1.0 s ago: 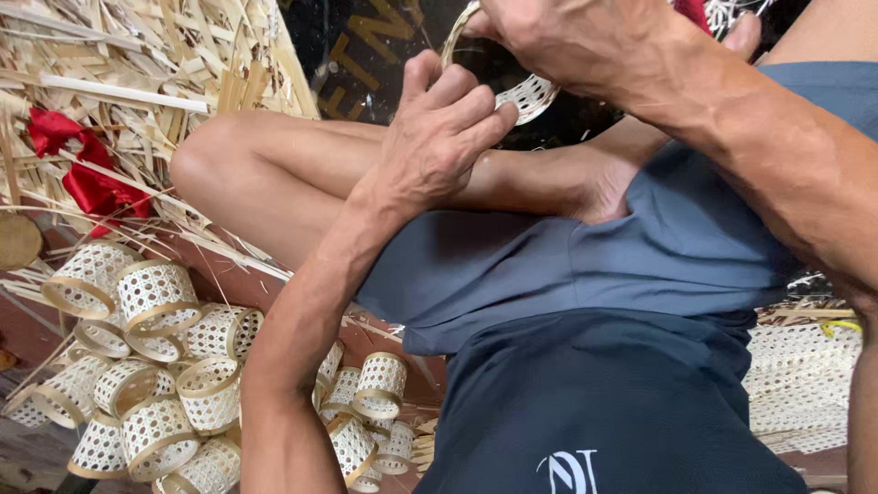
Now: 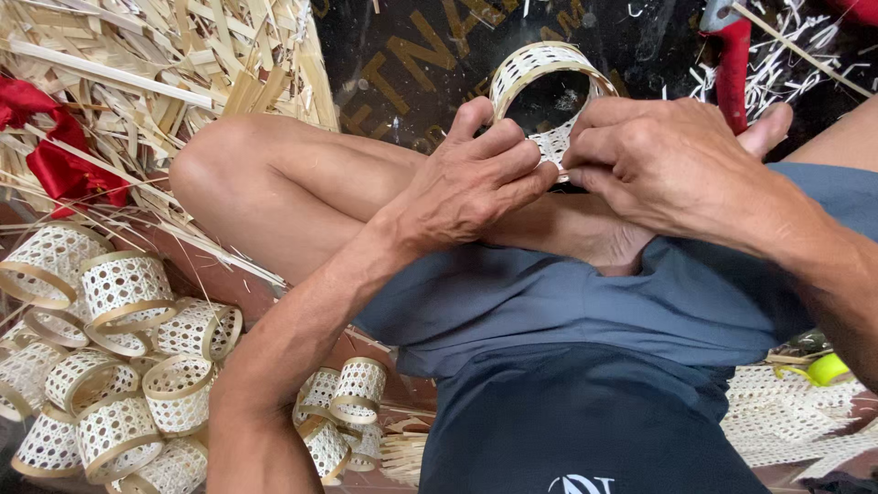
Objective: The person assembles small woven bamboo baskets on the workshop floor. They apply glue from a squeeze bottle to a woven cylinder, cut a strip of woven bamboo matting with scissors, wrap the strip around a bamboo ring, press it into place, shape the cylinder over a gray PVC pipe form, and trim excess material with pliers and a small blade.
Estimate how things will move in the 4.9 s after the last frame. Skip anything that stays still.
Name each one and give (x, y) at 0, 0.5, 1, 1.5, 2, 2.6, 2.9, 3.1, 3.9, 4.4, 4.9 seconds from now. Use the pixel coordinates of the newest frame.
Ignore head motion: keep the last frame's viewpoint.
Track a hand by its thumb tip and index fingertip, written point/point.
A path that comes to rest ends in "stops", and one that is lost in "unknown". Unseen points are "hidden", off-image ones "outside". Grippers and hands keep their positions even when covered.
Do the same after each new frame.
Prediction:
woven bamboo cylinder: (551, 104) (556, 104) (555, 102) (555, 108) (553, 109) (553, 105) (552, 109) (555, 141) (570, 73) (633, 127) (633, 127)
red-handled pruning shears: (730, 48) (730, 48) (730, 48) (730, 48) (730, 48) (730, 48) (730, 48) (730, 48) (730, 48) outside (731, 221)
thin curved bamboo strip: (549, 67) (551, 64) (554, 64) (555, 74) (551, 87) (550, 78) (551, 78) (551, 100) outside outside outside
left hand: (528, 193)/(551, 167) (527, 188)/(548, 166) (539, 188)/(551, 165) (545, 187)/(553, 181) (553, 192)/(554, 187) (559, 186)/(549, 185) (557, 194)/(555, 182) (553, 222)/(550, 211) (497, 134)/(495, 137) (480, 73)/(474, 82) (632, 80)/(622, 91)
right hand: (582, 179)/(576, 158) (579, 171)/(584, 158) (584, 175)/(584, 159) (592, 189)/(585, 170) (592, 197)/(587, 174) (588, 191)/(583, 172) (594, 190)/(587, 177) (617, 205)/(606, 201) (757, 1)/outside (713, 13)/outside (668, 207)/(752, 102)

